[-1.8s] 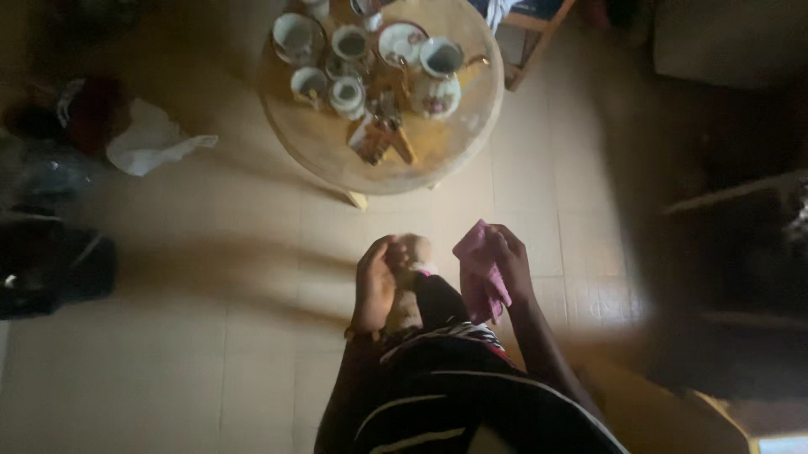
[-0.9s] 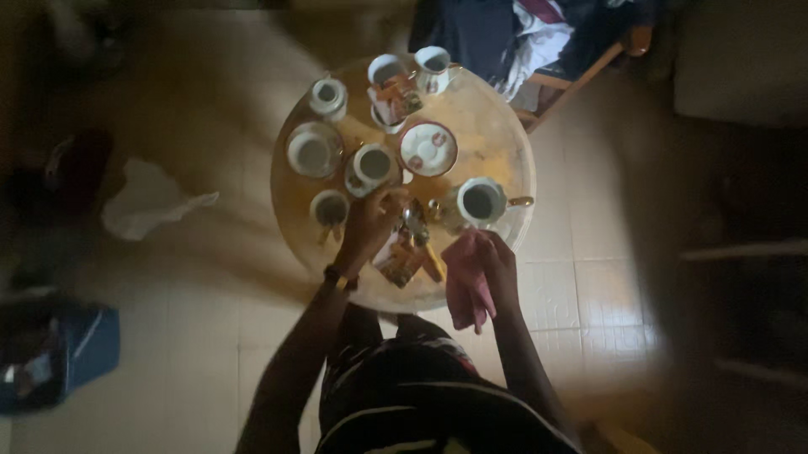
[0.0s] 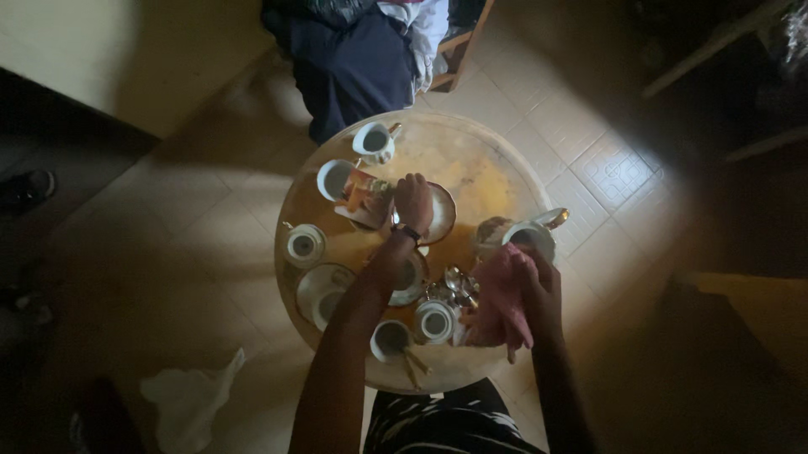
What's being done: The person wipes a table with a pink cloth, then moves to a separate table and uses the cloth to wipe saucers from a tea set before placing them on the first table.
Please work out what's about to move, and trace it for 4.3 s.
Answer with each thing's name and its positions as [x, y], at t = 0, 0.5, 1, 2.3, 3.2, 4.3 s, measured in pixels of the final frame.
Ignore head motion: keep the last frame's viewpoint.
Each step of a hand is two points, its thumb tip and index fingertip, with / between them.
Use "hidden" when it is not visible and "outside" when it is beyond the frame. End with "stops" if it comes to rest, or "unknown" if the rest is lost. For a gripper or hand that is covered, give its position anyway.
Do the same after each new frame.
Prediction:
pink cloth: [501, 296] [487, 312] [514, 342] outside outside outside
white saucer with maroon rim: [429, 212] [441, 224] [458, 282] outside outside outside
left hand: [422, 188]/[419, 183] [439, 207]/[437, 199] [423, 262]/[421, 251] [756, 448]/[758, 443] [801, 298]/[800, 301] outside
right hand: [520, 256]/[507, 252] [503, 272]/[491, 270] [542, 300]/[523, 293] outside outside outside

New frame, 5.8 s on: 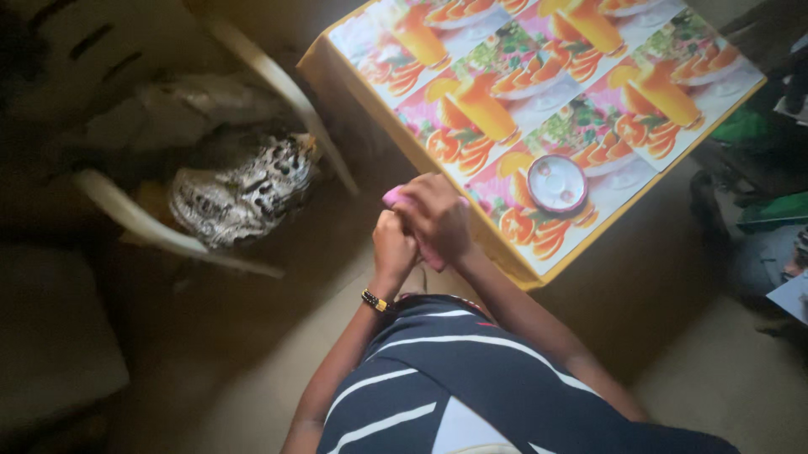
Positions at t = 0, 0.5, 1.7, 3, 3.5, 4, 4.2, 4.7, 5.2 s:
pink cloth: [414, 221] [457, 160] [448, 63] [492, 116] [489, 80] [467, 41] [525, 44] [476, 60] [507, 77]
white saucer with maroon rim: hidden [448, 201] hidden [479, 68] [468, 78] [498, 81] [489, 82] [491, 85] [480, 78]
left hand: [409, 220]/[410, 209] [455, 195]/[461, 175] [452, 115]/[458, 95] [462, 78]/[471, 73] [444, 49]/[464, 63] [460, 103]/[463, 113] [475, 85]/[481, 88] [458, 83]/[473, 83] [443, 64]/[462, 73]
right hand: [399, 204]/[401, 192] [461, 130]/[458, 130] [448, 49]/[448, 30] [511, 85]/[521, 80] [476, 90]/[484, 68] [465, 51]/[480, 35] [531, 40]/[541, 26] [470, 82]/[478, 52] [507, 89]/[513, 72]

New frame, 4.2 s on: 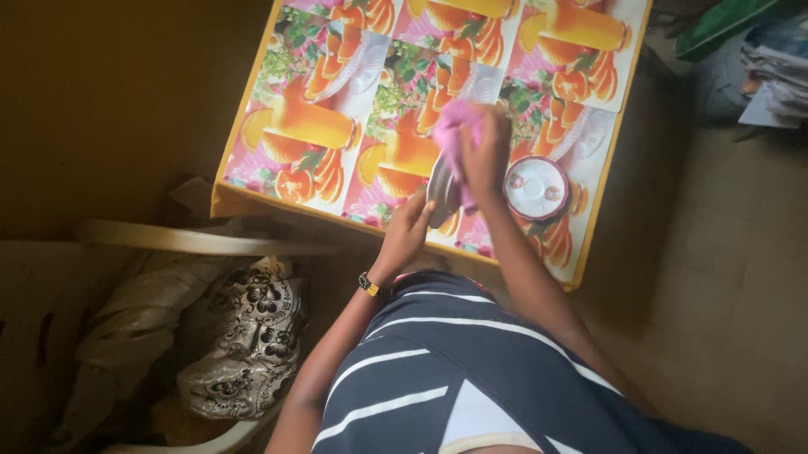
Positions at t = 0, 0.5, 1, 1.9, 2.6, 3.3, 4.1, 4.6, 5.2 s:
pink cloth: [457, 136] [424, 194] [459, 178] [434, 210] [421, 180] [443, 173] [411, 206] [438, 183] [496, 190]
white saucer with maroon rim: [442, 189] [438, 173] [421, 169] [406, 180] [412, 185] [428, 180] [400, 186] [444, 172] [421, 166]
left hand: [432, 204]/[436, 194] [406, 193]/[417, 179] [378, 183]/[398, 170] [374, 178]/[387, 173] [383, 177]/[396, 185] [411, 178]/[419, 181] [362, 179]/[377, 200] [401, 167]/[417, 184] [381, 150]/[398, 158]
right hand: [459, 127]/[464, 112] [430, 214]/[423, 191] [465, 185]/[465, 175] [439, 213]/[428, 198] [429, 181]/[424, 164] [431, 186]/[439, 174] [412, 214]/[405, 192] [437, 190]/[434, 172] [498, 167]/[497, 147]

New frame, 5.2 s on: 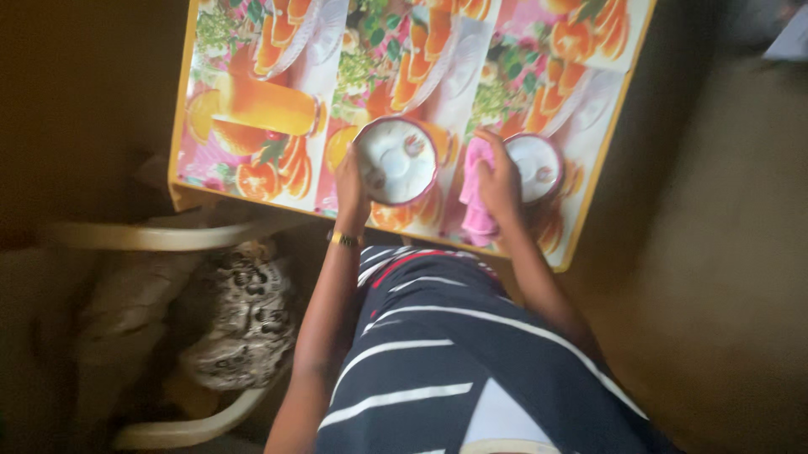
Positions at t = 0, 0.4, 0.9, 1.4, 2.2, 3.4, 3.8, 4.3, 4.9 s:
pink cloth: [477, 189] [442, 205] [437, 209] [435, 209] [432, 207] [434, 208] [443, 210] [448, 244] [456, 326]
white saucer with maroon rim: [394, 161] [393, 162] [406, 153] [403, 149] [398, 147] stops
left hand: [347, 146]/[367, 152] [371, 125]/[370, 132] [354, 160]/[365, 148] [350, 157]/[359, 142] [355, 160]/[354, 140] [360, 168]/[355, 154] [370, 170]/[365, 161] [344, 228]/[386, 202] [360, 355]/[391, 313]
right hand: [479, 164]/[478, 140] [432, 161]/[433, 155] [433, 162]/[432, 163] [429, 158]/[434, 159] [428, 160]/[436, 151] [424, 162]/[438, 147] [436, 159]/[434, 145] [439, 194]/[429, 188] [432, 288]/[419, 282]

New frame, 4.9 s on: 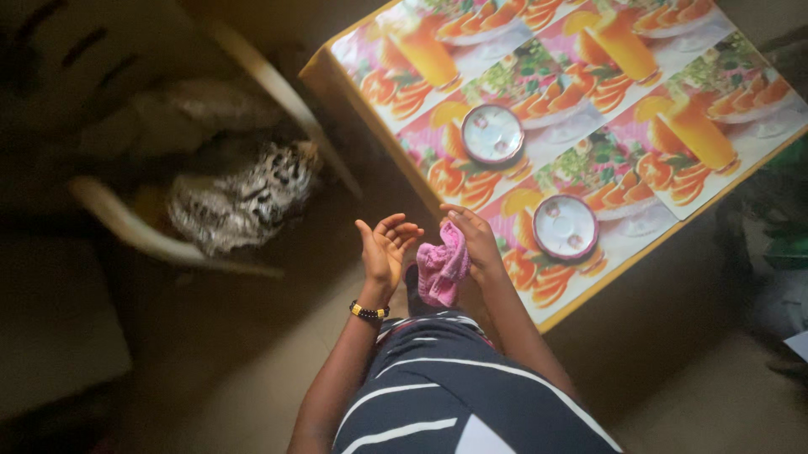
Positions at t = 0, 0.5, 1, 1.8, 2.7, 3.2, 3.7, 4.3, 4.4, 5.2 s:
pink cloth: [442, 265] [446, 331] [533, 365] outside outside outside outside outside outside outside
left hand: [356, 221]/[402, 217] [350, 303]/[392, 286] [423, 366]/[455, 335] outside outside outside outside outside outside outside
right hand: [453, 215]/[444, 207] [446, 278]/[436, 269] [519, 319]/[505, 309] outside outside outside outside outside outside outside

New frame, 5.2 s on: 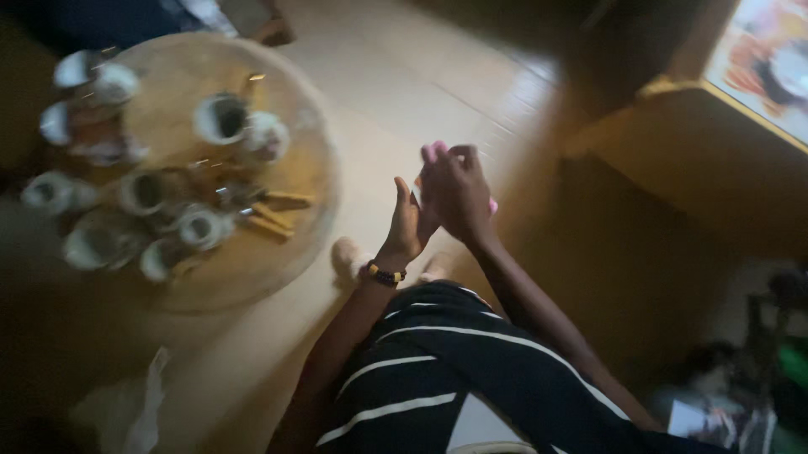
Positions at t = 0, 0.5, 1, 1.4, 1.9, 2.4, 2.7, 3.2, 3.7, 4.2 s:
pink cloth: [442, 161] [582, 200] [673, 165] [735, 99] [800, 72] outside outside outside outside outside
small orange-print coaster: [420, 189] [549, 170] [671, 151] [709, 117] [759, 83] outside outside outside outside outside
left hand: [391, 178]/[432, 162] [535, 198]/[574, 204] [650, 155]/[660, 167] [686, 98]/[698, 131] [770, 54]/[769, 88] outside outside outside outside outside
right hand: [418, 186]/[421, 156] [553, 215]/[578, 190] [679, 168]/[697, 157] [725, 109]/[753, 98] [798, 81]/outside outside outside outside outside outside

